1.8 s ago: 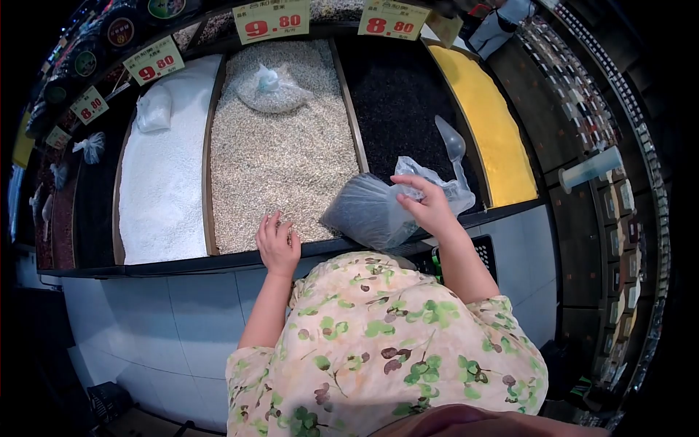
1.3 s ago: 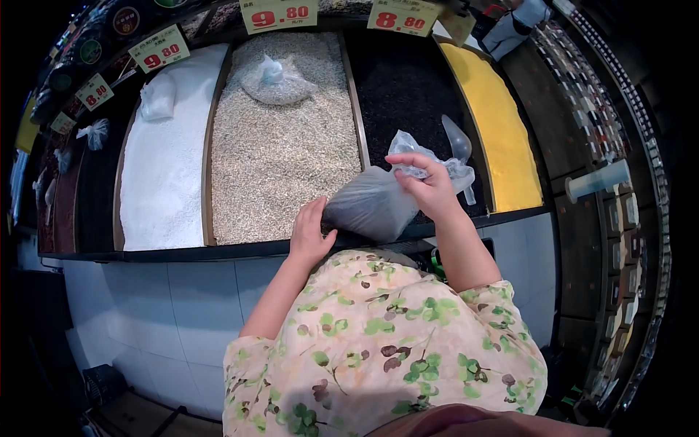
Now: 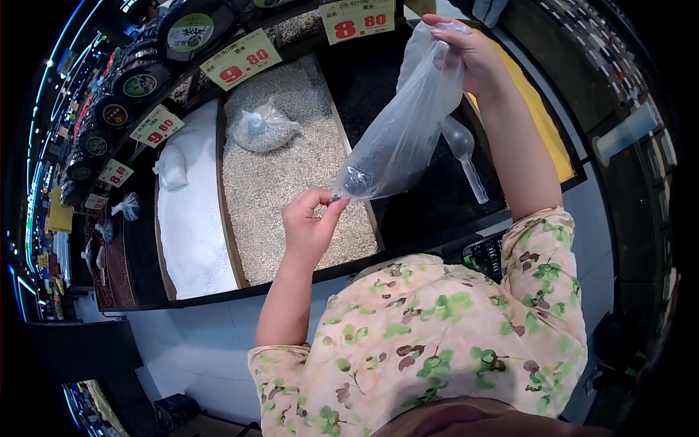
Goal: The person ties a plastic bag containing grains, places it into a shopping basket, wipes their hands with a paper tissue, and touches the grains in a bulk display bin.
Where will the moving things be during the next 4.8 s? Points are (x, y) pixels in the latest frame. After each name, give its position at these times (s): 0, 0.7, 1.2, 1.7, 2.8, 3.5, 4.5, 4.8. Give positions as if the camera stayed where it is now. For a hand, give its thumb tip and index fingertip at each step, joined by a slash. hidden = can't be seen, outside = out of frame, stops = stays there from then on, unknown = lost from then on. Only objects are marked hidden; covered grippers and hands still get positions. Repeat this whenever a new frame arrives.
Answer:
clear plastic bag: (404, 126) (416, 109) (407, 113) (404, 111) (397, 107) (391, 75) (379, 66) (374, 64)
left hand: (344, 201)/(335, 203) (368, 136)/(361, 145) (380, 165)/(367, 163) (379, 166)/(375, 166) (369, 163)/(363, 168) (362, 115)/(364, 121) (348, 96)/(351, 106) (340, 88)/(343, 100)
right hand: (435, 31)/(423, 20) (430, 36)/(423, 30) (427, 38)/(420, 33) (422, 36)/(413, 33) (422, 29)/(413, 24) (425, 20)/(415, 16) (411, 24)/(403, 18) (410, 27)/(401, 22)

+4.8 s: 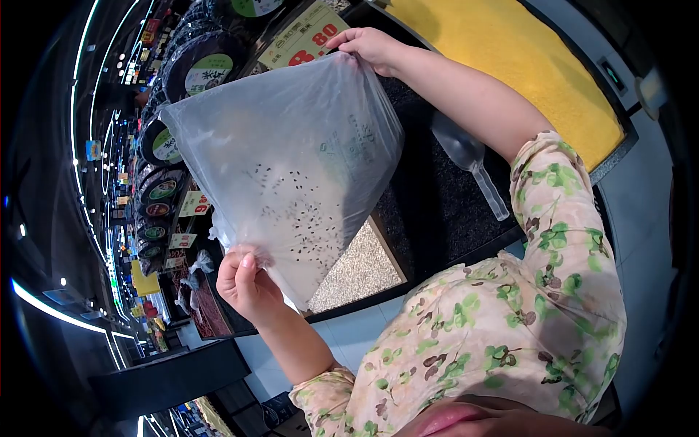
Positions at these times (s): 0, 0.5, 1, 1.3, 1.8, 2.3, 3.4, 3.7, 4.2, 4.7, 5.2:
clear plastic bag: (291, 164) (293, 180) (298, 192) (307, 197) (305, 213) (302, 218) (292, 260) (285, 282) (267, 341) (292, 342) (310, 337)
left hand: (245, 260)/(254, 264) (238, 272)/(248, 265) (233, 286)/(246, 279) (232, 294)/(246, 291) (215, 304)/(229, 301) (226, 306)/(236, 313) (258, 313)/(264, 320) (259, 315)/(266, 321) (309, 334)/(286, 318) (329, 344)/(323, 337) (325, 363)/(332, 359)
right hand: (339, 48)/(327, 48) (350, 61)/(338, 60) (364, 71)/(354, 70) (369, 78)/(359, 78) (373, 91)/(362, 91) (374, 90)/(363, 91) (353, 127)/(340, 124) (327, 176)/(313, 171) (287, 351)/(268, 321) (322, 385)/(290, 372) (352, 340)/(320, 331)

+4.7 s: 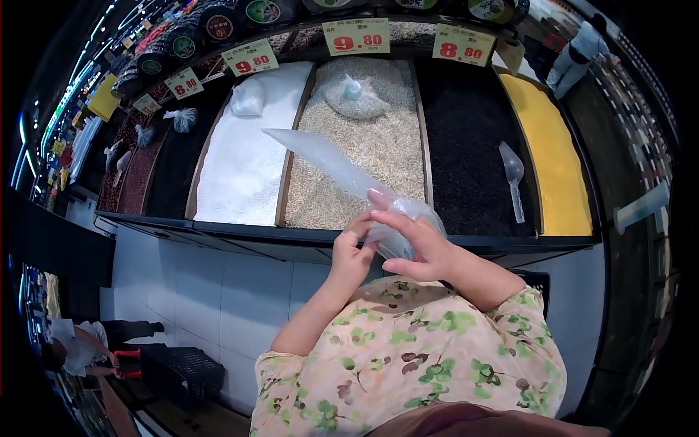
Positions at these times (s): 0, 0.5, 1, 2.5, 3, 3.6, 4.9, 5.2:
clear plastic bag: (366, 191) (375, 202) (395, 229) (385, 255) (386, 258) (369, 273) (432, 207) (494, 116)
left hand: (376, 235)/(379, 220) (377, 249)/(388, 248) (395, 284)/(393, 260) (365, 294)/(362, 255) (342, 265)/(348, 255) (322, 273)/(328, 255) (342, 230)/(345, 222) (338, 219)/(343, 215)
right hand: (387, 265)/(375, 213) (406, 242)/(411, 198) (437, 244)/(434, 233) (440, 248)/(433, 241) (440, 252)/(432, 242) (411, 268)/(407, 265) (492, 206)/(486, 206) (533, 138)/(527, 136)

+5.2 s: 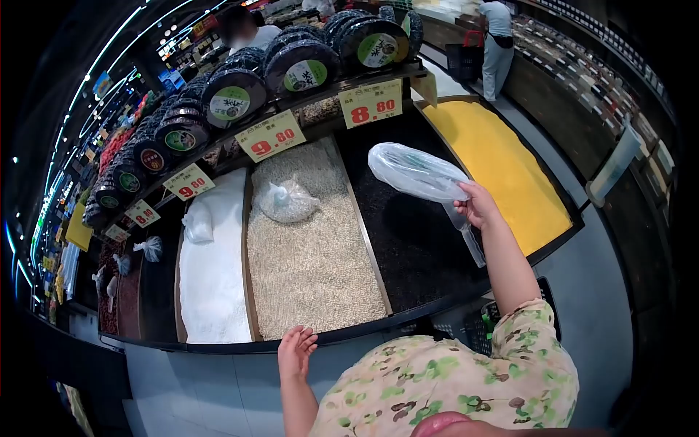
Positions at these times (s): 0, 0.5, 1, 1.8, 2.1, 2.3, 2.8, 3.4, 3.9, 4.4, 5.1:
clear plastic bag: (418, 173) (392, 140) stops
black shopping basket with green handle: (511, 317) (511, 317) (511, 317) (516, 338) (497, 353) (479, 364) (453, 381) (429, 400) (423, 397) (408, 401) (390, 385)
left hand: (294, 333)/(299, 327) (287, 348)/(291, 343) (288, 329)/(274, 320) (298, 324)/(281, 313) stops
right hand: (462, 183)/(456, 183) (442, 141)/(445, 144) (533, 263)/(532, 258) (485, 373)/(490, 366) (464, 397)/(474, 391) (439, 415)/(448, 410) outside/(428, 436) outside outside (479, 436)/(497, 426) (465, 391)/(476, 375)

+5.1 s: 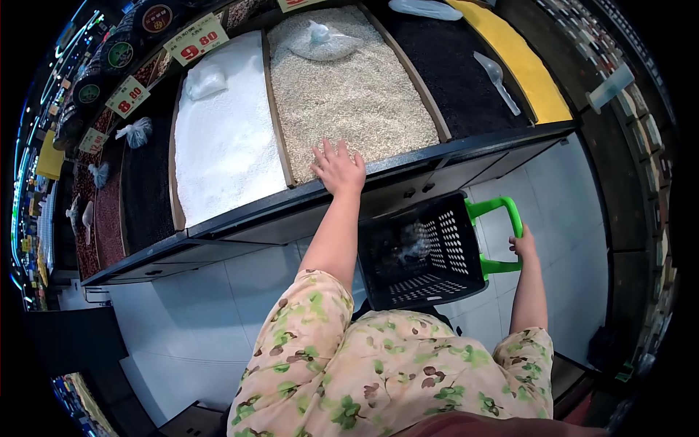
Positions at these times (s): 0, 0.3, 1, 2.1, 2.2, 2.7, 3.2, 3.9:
black shopping basket with green handle: (422, 251) (420, 252) (411, 261) (296, 282) (296, 282) (296, 282) (296, 282) (286, 284)
left hand: (355, 154)/(339, 142) (355, 154)/(339, 142) (352, 155)/(338, 143) (354, 156)/(338, 143) (353, 156)/(338, 144) (360, 160)/(344, 143) (342, 273)/(316, 251) (336, 289)/(324, 277)
right hand: (511, 240)/(518, 224) (512, 241)/(510, 230) (490, 249)/(488, 242) (421, 170)/(416, 160) (411, 159)/(403, 144) (399, 159)/(390, 133) stops

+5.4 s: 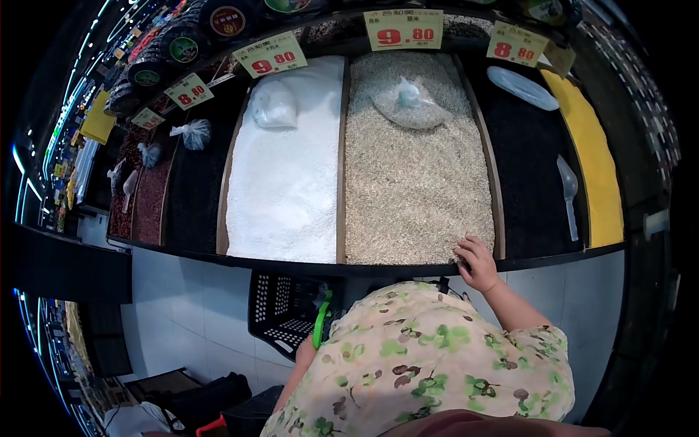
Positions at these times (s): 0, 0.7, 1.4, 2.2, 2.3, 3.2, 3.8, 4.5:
black shopping basket with green handle: (295, 314) (275, 313) (261, 318) (277, 306) stops
white paper tissue: hidden hidden hidden (458, 304) (460, 285) (381, 270) (378, 280) (385, 293)
left hand: (325, 344)/(316, 339) (320, 342)/(316, 336) (317, 341)/(314, 334) (301, 326)/(300, 312) (299, 309)/(298, 294) (365, 267)/(368, 267) (347, 287)/(352, 277) (371, 279)/(371, 277)
right hand: (462, 264)/(458, 250) (447, 312)/(447, 310) (431, 302)/(433, 299) (460, 293)/(461, 297) (470, 272)/(466, 279) (395, 276)/(386, 264) (410, 287)/(405, 265) (388, 283)/(392, 262)

